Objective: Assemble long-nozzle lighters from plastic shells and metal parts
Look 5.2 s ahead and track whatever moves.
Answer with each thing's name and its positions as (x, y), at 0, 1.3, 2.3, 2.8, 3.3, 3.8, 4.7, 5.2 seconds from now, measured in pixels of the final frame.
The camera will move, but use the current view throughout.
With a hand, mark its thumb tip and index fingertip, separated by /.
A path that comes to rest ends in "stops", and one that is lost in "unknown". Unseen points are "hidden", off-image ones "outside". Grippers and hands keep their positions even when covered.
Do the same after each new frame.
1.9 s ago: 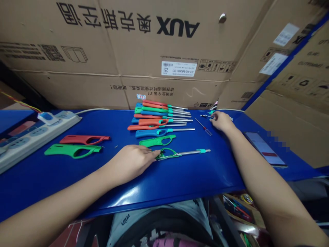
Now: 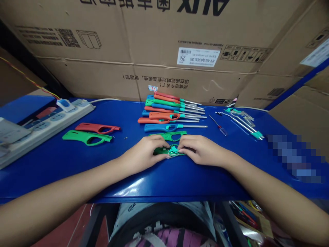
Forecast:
green lighter body with metal nozzle: (172, 152) (170, 153) (170, 153) (176, 151) (178, 149) (175, 150) stops
clear lighter fuel tank: hidden hidden hidden hidden hidden (184, 119) (163, 141) (165, 143)
left hand: (169, 155)/(172, 150) (169, 157)/(170, 149) (170, 157)/(174, 147) (167, 156)/(173, 150) (167, 155)/(170, 151) (173, 141)/(175, 131) (172, 144)/(171, 140) (171, 146)/(172, 142)
right hand: (180, 151)/(180, 154) (184, 152)/(181, 155) (183, 155)/(180, 156) (218, 114)/(216, 109) unknown

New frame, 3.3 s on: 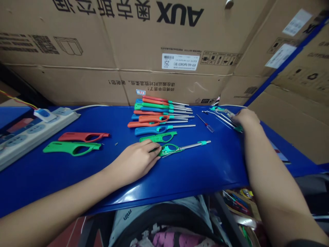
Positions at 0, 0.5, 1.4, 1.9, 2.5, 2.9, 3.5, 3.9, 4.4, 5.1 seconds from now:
clear lighter fuel tank: hidden (172, 120) (154, 143) (156, 145) (156, 145) (156, 146) (157, 148) (158, 146) (158, 148) (156, 146)
left hand: (159, 157)/(162, 152) (163, 142)/(165, 132) (162, 145)/(161, 141) (162, 147)/(163, 143) (162, 148)/(163, 144) (162, 149)/(164, 145) (164, 150)/(166, 146) (164, 149)/(164, 146) (164, 150)/(165, 147) (163, 149)/(163, 144)

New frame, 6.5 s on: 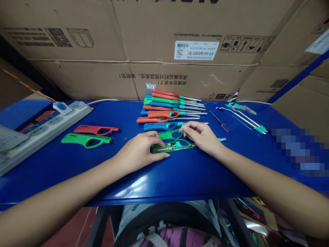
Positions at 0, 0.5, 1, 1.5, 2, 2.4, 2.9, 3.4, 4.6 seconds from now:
green shell cover half: (168, 135) (168, 135) (168, 135) (168, 135) (166, 136) (167, 136) (171, 138) (172, 143) (172, 145)
left hand: (168, 154)/(166, 148) (166, 150)/(166, 148) (165, 150)/(166, 149) (165, 150)/(165, 149) (159, 139)/(162, 137) (158, 140)/(158, 134) (159, 138)/(167, 136) (167, 149)/(169, 139) (165, 152)/(165, 145)
right hand: (182, 126)/(180, 132) (179, 133)/(178, 134) (173, 145)/(173, 139) (175, 142)/(173, 139) (185, 147)/(182, 145) (186, 147)/(183, 148) (185, 139)/(178, 131) (183, 148)/(177, 139) (181, 151)/(176, 140)

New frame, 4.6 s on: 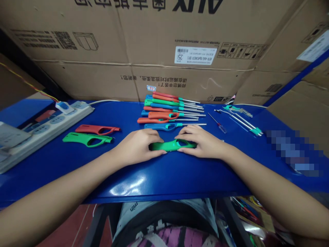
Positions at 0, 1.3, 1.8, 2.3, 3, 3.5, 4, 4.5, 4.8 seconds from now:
green lighter body with metal nozzle: (173, 148) (173, 142) (174, 140) (173, 135) (173, 144) (165, 130) (171, 138) (171, 142) (173, 145)
green shell cover half: (172, 145) (171, 140) (172, 138) (172, 133) (172, 142) (163, 130) (170, 137) (169, 141) (171, 144)
left hand: (164, 152)/(164, 145) (167, 146)/(167, 140) (166, 144)/(167, 140) (165, 140)/(167, 133) (168, 148)/(171, 139) (160, 136)/(160, 130) (167, 143)/(168, 138) (168, 145)/(169, 144) (168, 151)/(171, 144)
right hand: (180, 151)/(175, 141) (180, 144)/(179, 141) (183, 140)/(184, 139) (183, 139)/(178, 133) (179, 143)/(180, 141) (196, 127)/(196, 123) (183, 140)/(181, 136) (184, 142)/(181, 141) (185, 143)/(181, 144)

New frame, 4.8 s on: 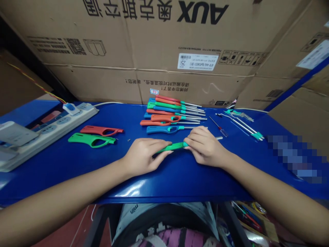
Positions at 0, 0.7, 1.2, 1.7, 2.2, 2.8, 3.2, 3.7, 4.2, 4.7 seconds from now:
green lighter body with metal nozzle: (175, 147) (181, 149) (182, 152) stops
green shell cover half: (174, 146) (179, 149) (180, 152) stops
small red-handled screwdriver: (220, 128) (212, 130) (192, 120) (139, 135) (135, 131) (184, 121) (185, 122) (186, 123) (180, 133) (177, 131)
tiny metal screw: (129, 140) (129, 140) (129, 140) (129, 140) (127, 140) (165, 131) (166, 134) (166, 138) (172, 157) (171, 149)
left hand: (170, 153)/(173, 146) (173, 157)/(176, 145) (166, 161)/(177, 153) (174, 171)/(181, 162) (173, 168)/(180, 161) (169, 140)/(167, 124) (166, 137)/(168, 135) (168, 140)/(169, 140) (175, 159)/(174, 161) (173, 156)/(174, 141)
right hand: (187, 146)/(183, 146) (200, 135)/(204, 136) (193, 119)/(194, 118) (144, 136)/(146, 136) (143, 131)/(146, 130) (192, 111)/(192, 116) (191, 114)/(191, 118) (190, 113)/(190, 119) (175, 137)/(171, 126) (178, 133)/(175, 111)

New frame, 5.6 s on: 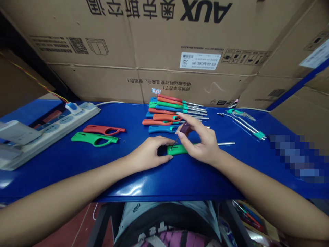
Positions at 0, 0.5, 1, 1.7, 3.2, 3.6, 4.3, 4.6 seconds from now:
small red-handled screwdriver: (182, 132) (181, 133) (178, 135) (180, 136) (186, 139) (186, 141) (186, 139) (183, 140)
left hand: (172, 157)/(177, 145) (174, 159)/(174, 151) (174, 159)/(174, 153) (177, 162)/(179, 154) (177, 162)/(181, 153) stops
right hand: (180, 135)/(177, 113) (178, 136)/(172, 118) (180, 136)/(168, 124) (179, 135)/(169, 125) (180, 138)/(175, 135) (179, 141)/(177, 140) (179, 139)/(174, 133) (179, 139)/(172, 138)

